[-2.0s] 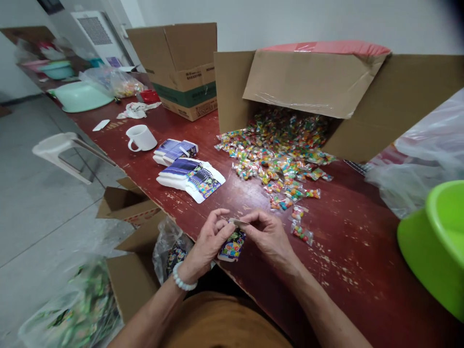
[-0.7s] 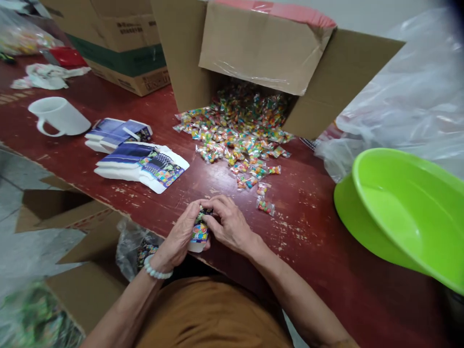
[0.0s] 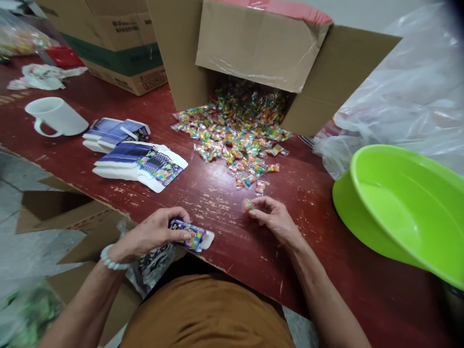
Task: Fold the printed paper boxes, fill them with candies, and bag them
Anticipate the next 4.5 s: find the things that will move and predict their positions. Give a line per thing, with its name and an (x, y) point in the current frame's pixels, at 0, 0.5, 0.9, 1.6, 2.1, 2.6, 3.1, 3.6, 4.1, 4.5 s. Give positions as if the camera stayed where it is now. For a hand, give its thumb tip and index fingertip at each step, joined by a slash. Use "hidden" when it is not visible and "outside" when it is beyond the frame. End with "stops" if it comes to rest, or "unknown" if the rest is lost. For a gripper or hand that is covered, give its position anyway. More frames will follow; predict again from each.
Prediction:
purple printed candy box: (191, 235) (206, 243) (204, 229) (205, 235) (201, 234) (197, 235) (199, 233) (198, 234) (188, 233) hidden
clear-wrapped colorful candy: (249, 206) (213, 228) (217, 218) hidden hidden hidden hidden hidden hidden hidden
left hand: (195, 235)/(190, 228) (214, 249)/(219, 232) (213, 234)/(217, 216) (211, 213)/(219, 219) (195, 202)/(219, 204) (200, 206)/(207, 214) (195, 204)/(216, 207) (196, 205)/(219, 216) (191, 202)/(206, 208) (86, 234)/(99, 225)
right hand: (248, 211)/(250, 206) (220, 227)/(213, 216) (227, 213)/(228, 201) (210, 221)/(211, 206) (203, 217)/(205, 219) (201, 227)/(202, 218) (204, 216)/(203, 215) (209, 215)/(204, 217) (194, 230)/(188, 219) (213, 217)/(215, 202)

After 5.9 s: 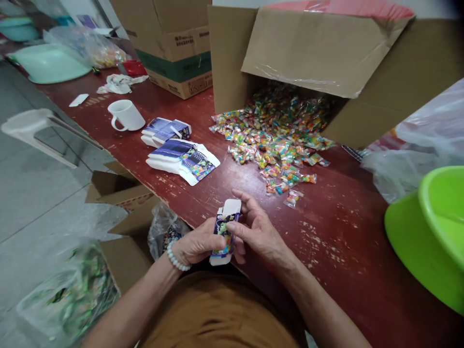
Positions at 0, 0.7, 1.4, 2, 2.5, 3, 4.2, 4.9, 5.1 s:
purple printed candy box: (225, 233) (235, 218) (234, 224) (234, 227) (235, 228) (236, 230) (225, 220) (242, 227) (237, 229)
clear-wrapped colorful candy: (293, 198) (293, 198) (293, 198) (293, 198) (293, 198) (293, 198) (260, 208) hidden hidden
left hand: (228, 240)/(240, 245) (238, 219)/(225, 193) (238, 209)/(240, 203) (235, 205)/(246, 210) (238, 206)/(247, 208) (244, 210)/(248, 207) (229, 219)/(220, 208) (251, 239)/(253, 216) (240, 208)/(251, 214)
right hand: (228, 223)/(232, 192) (244, 207)/(249, 195) (247, 207)/(245, 208) (241, 208)/(242, 209) (243, 210)/(242, 211) (248, 212)/(251, 219) (265, 202)/(267, 197) (249, 212)/(249, 212) (259, 204)/(252, 202)

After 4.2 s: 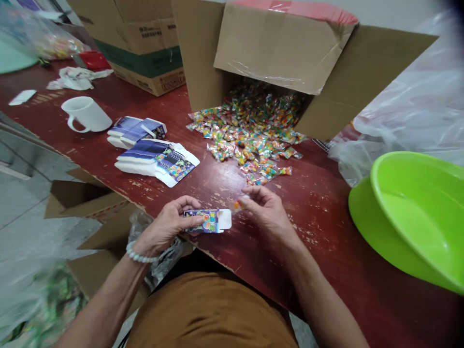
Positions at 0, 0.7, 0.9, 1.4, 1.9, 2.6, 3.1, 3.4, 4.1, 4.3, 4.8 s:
purple printed candy box: (205, 220) (222, 225) (217, 228) (215, 233) (213, 232) hidden hidden hidden hidden hidden hidden
purple printed candy box: (175, 163) (175, 163) (175, 163) (175, 163) (175, 163) (175, 163) (174, 167) (174, 165) (204, 224) (205, 232) (215, 214)
left hand: (207, 218)/(199, 209) (230, 236)/(233, 212) (218, 206)/(231, 211) (213, 201)/(233, 211) (211, 201)/(230, 210) (115, 208)/(118, 200) (180, 177)/(168, 170) (178, 178)/(168, 173) (206, 238)/(219, 230) (204, 248)/(225, 242) (225, 224)/(223, 217)
right hand: (242, 198)/(244, 192) (227, 209)/(227, 209) (235, 200)/(229, 199) (222, 216)/(218, 218) (222, 213)/(218, 217) (230, 218)/(230, 203) (231, 216)/(228, 209) (230, 215)/(227, 209) (217, 205)/(215, 201) (213, 219)/(208, 203) (221, 211)/(224, 209)

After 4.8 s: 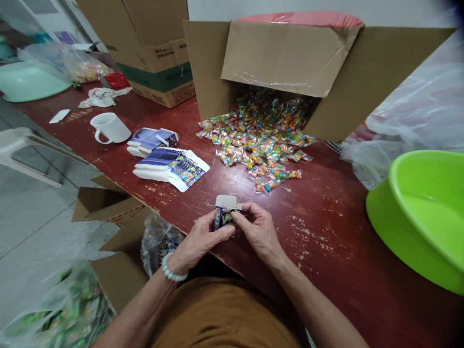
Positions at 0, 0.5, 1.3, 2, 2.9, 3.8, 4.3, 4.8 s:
purple printed candy box: (225, 217) (229, 233) (224, 239) (226, 226) (217, 230) (223, 232) (222, 239) (221, 237)
left hand: (235, 227)/(233, 220) (229, 221)/(227, 213) (222, 211)/(239, 214) (233, 214)/(231, 205) (221, 232)/(222, 223) (225, 215)/(233, 215) (219, 206)/(239, 213) (224, 212)/(232, 213)
right hand: (231, 214)/(234, 212) (237, 211)/(237, 215) (230, 219)/(230, 220) (252, 197)/(247, 193) (258, 195)/(260, 198) (243, 213)/(242, 207) (231, 225)/(226, 228) (221, 240)/(223, 225)

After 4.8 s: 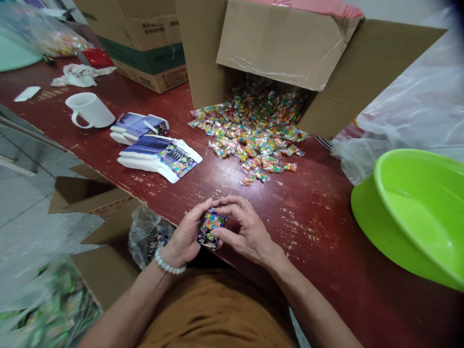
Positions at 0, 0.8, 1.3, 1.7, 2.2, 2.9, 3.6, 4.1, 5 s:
purple printed candy box: (178, 159) (178, 159) (177, 161) (176, 161) (209, 203) (214, 223) (220, 233) (216, 230) (220, 229)
left hand: (215, 204)/(224, 205) (152, 186)/(148, 176) (181, 170)/(169, 163) (181, 171)/(170, 165) (207, 202)/(194, 201) (231, 228)/(228, 229) (223, 219)/(223, 212) (217, 204)/(230, 222) (224, 210)/(229, 202)
right hand: (212, 232)/(213, 217) (228, 227)/(228, 212) (231, 224)/(229, 211) (232, 219)/(230, 207) (230, 197)/(232, 187) (221, 214)/(221, 215) (230, 210)/(233, 205) (228, 211)/(224, 214) (228, 205)/(221, 204)

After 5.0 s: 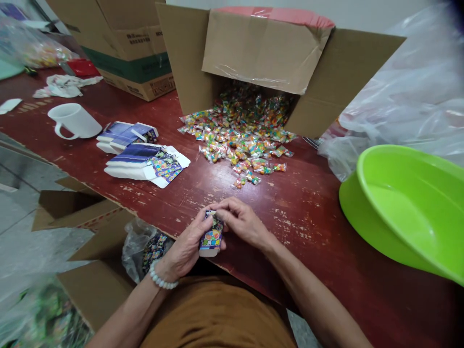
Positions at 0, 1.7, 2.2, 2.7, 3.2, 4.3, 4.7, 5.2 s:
purple printed candy box: (211, 234) (196, 223) (203, 226) (202, 231) (203, 235) (203, 235) (205, 235) (198, 231)
clear-wrapped colorful candy: (239, 183) (233, 184) (212, 212) hidden hidden hidden hidden hidden
left hand: (214, 214)/(220, 206) (205, 224)/(206, 213) (215, 228)/(216, 213) (202, 206)/(215, 220) (199, 202)/(221, 204) (205, 204)/(220, 203) (202, 204)/(222, 205) (196, 202)/(211, 200)
right hand: (219, 209)/(212, 209) (229, 187)/(232, 182) (213, 210)/(212, 208) (215, 208)/(216, 198) (210, 217)/(207, 221) (209, 216)/(206, 220) (209, 216)/(211, 222) (199, 249)/(197, 208)

